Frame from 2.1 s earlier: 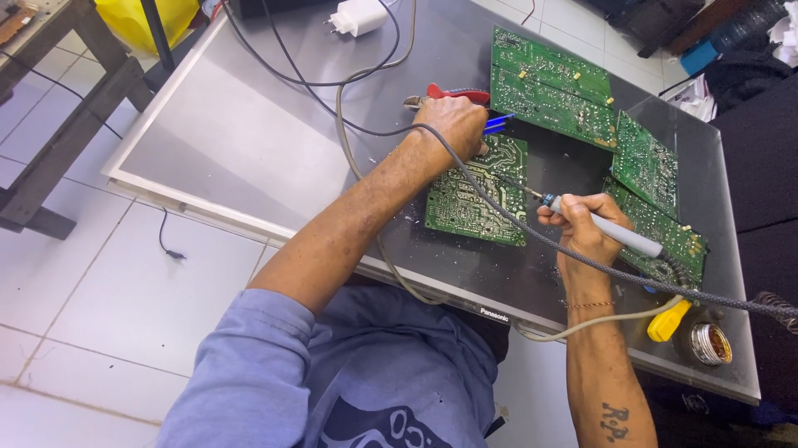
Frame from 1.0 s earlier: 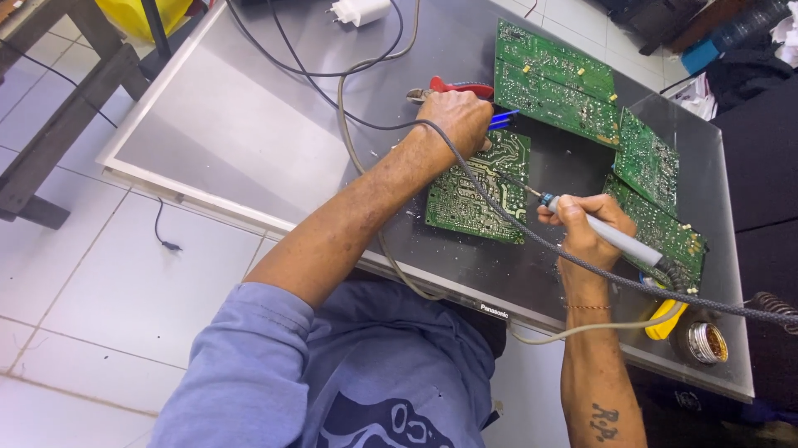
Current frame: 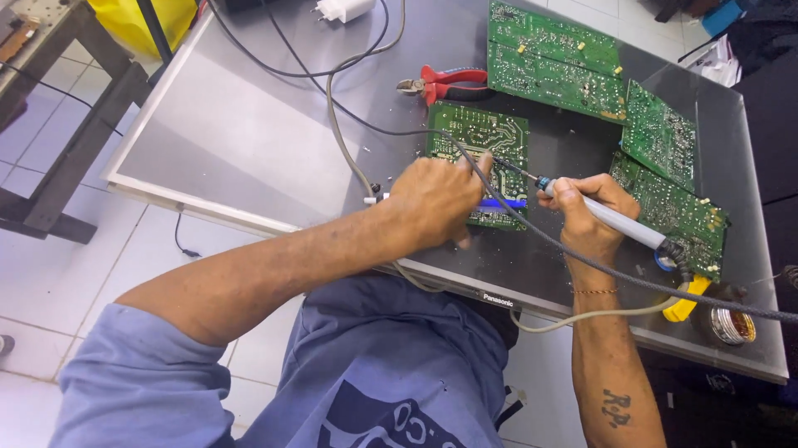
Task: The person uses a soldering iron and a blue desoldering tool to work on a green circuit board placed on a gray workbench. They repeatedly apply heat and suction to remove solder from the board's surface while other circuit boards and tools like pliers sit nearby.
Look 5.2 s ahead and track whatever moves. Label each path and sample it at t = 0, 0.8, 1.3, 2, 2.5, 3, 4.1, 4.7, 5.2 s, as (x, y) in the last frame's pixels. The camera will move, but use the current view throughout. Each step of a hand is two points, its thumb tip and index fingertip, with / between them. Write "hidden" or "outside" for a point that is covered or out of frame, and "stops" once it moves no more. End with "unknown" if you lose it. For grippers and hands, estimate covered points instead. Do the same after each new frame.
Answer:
gray soldering iron: (603, 213) (602, 189) (605, 186) (607, 198) (609, 199) (615, 197) (610, 198) (572, 223) (575, 223)
blue and silver desoldering pump: (459, 202) (462, 219) (461, 220) (459, 225) (457, 224) (452, 223) (485, 116) stops
left hand: (459, 245)/(483, 156) (460, 212)/(462, 204) (459, 210)/(458, 204) (461, 211)/(464, 198) (458, 212)/(471, 192) (452, 216)/(475, 191) (482, 144)/(469, 115) (475, 142)/(468, 120) (475, 141)/(468, 119)
right hand: (559, 179)/(560, 189) (551, 165)/(555, 175) (553, 162)/(557, 168) (558, 170)/(562, 174) (562, 170)/(565, 173) (574, 167)/(574, 172) (565, 170)/(568, 179) (541, 183)/(544, 197) (548, 181)/(549, 196)

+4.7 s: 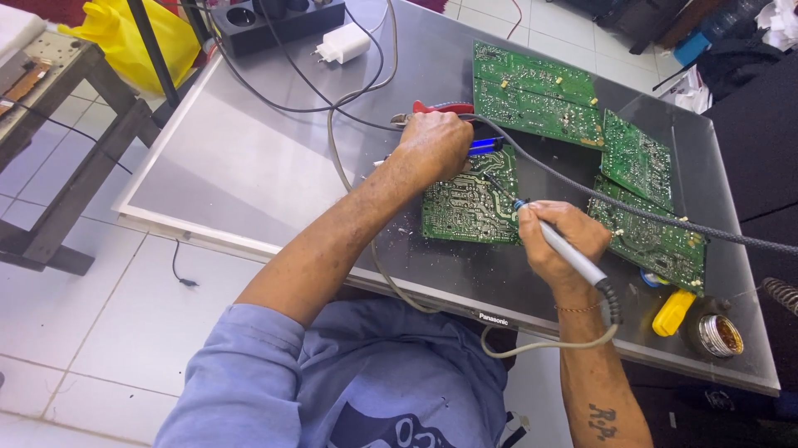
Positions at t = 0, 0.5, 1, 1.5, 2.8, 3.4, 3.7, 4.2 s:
gray soldering iron: (556, 240) (559, 241) (572, 231) (587, 220) (575, 230) (577, 226) (580, 225) (582, 222)
right hand: (525, 204)/(529, 217) (531, 203)/(533, 216) (540, 198)/(544, 209) (548, 191)/(549, 203) (539, 199)/(541, 211) (538, 198)/(545, 204) (545, 197)/(544, 202) (546, 194)/(544, 200)

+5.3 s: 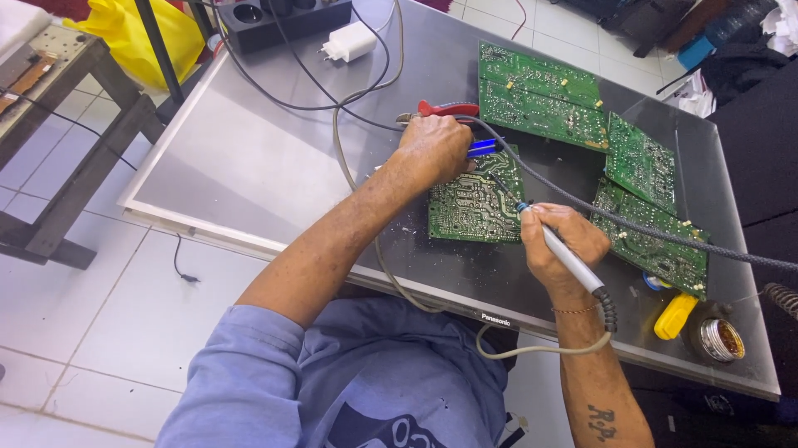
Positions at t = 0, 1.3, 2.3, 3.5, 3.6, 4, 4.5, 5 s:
gray soldering iron: (556, 245) (578, 233) (579, 232) (575, 233) (575, 233) (578, 233) (586, 227) (594, 213)
right hand: (528, 206)/(531, 220) (543, 203)/(543, 209) (548, 200)/(549, 207) (544, 202)/(546, 209) (545, 201)/(547, 208) (545, 200)/(545, 209) (547, 198)/(546, 209) (563, 186)/(565, 195)

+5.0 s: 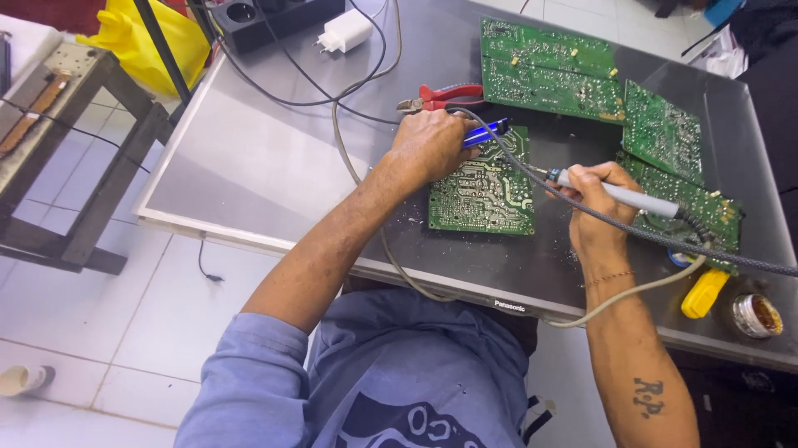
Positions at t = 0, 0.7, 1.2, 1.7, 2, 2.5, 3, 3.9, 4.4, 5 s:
gray soldering iron: (608, 192) (608, 198) (601, 205) stops
blue and silver desoldering pump: (466, 139) (467, 141) (490, 114) (537, 104) (520, 89) (489, 69) (484, 88) (476, 95) (492, 97) (469, 93)
left hand: (471, 155)/(473, 134) (471, 154)/(474, 132) (529, 124)/(499, 116) (583, 38)/(552, 111) outside/(574, 42) (520, 26)/(520, 24) (514, 72)/(491, 60) (497, 75)/(482, 66) (518, 84)/(505, 73) (488, 75)/(476, 69)
right hand: (574, 166)/(576, 175) (570, 170)/(571, 179) (566, 175)/(567, 184) stops

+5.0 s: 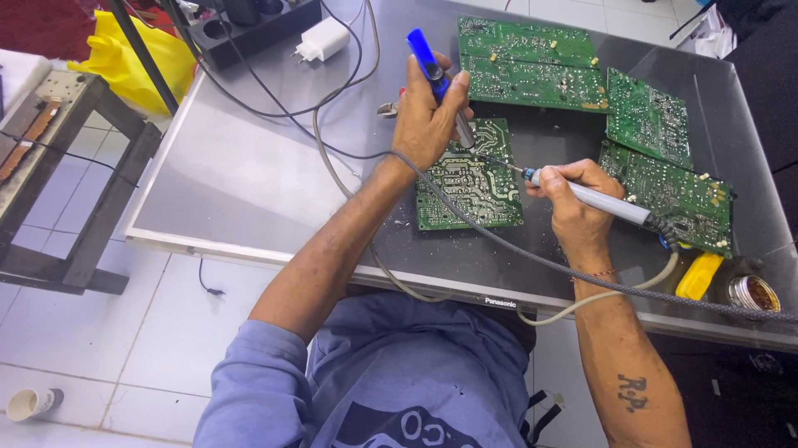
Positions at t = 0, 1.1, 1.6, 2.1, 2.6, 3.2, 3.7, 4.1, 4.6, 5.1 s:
gray soldering iron: (585, 194) (585, 195) (590, 196) (647, 183) (615, 124) (653, 82) (658, 66) (626, 160) (578, 167) (609, 181)
blue and silver desoldering pump: (443, 92) (433, 99) (428, 106) (479, 140) (544, 144) (585, 106) (589, 84) (463, 41) (456, 54) (433, 59)
left hand: (460, 73)/(448, 68) (450, 77)/(434, 77) (439, 81)/(425, 80) (494, 127)/(510, 138) (550, 129)/(558, 157) (579, 112)/(572, 142) (586, 92)/(582, 117) (441, 26)/(473, 18) (432, 38)/(463, 30) (401, 29)/(431, 25)
right hand: (547, 169)/(547, 179) (546, 167)/(546, 177) (551, 167)/(551, 176) (621, 158)/(631, 132) (591, 97)/(593, 66) (628, 66)/(621, 31) (614, 48)/(623, 8) (545, 140)/(603, 119) (518, 134)/(565, 128) (554, 164)/(595, 148)

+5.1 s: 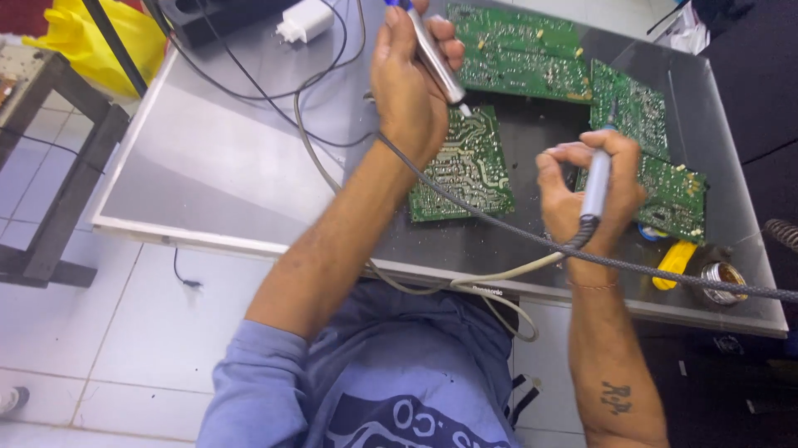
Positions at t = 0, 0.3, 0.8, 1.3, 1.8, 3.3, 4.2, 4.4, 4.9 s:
gray soldering iron: (598, 172) (628, 198) (526, 196) (459, 186) (557, 186) (675, 240) (540, 173) (573, 176) (583, 183)
blue and silver desoldering pump: (424, 44) (427, 67) (405, 70) (350, 68) (398, 93) (567, 151) (435, 85) (435, 63) (426, 47)
left hand: (392, 11)/(422, 7) (411, 32)/(437, 41) (392, 35)/(418, 52) (322, 37)/(357, 44) (427, 74)/(423, 84) (560, 175)/(543, 165) (440, 27)/(446, 69) outside/(464, 54) (421, 8)/(452, 21)
right hand: (544, 154)/(585, 138) (577, 170)/(609, 166) (486, 174)/(501, 165) (441, 176)/(445, 167) (516, 170)/(543, 162) (630, 204)/(670, 212) (485, 150)/(531, 145) (531, 145)/(561, 145) (537, 150)/(577, 154)

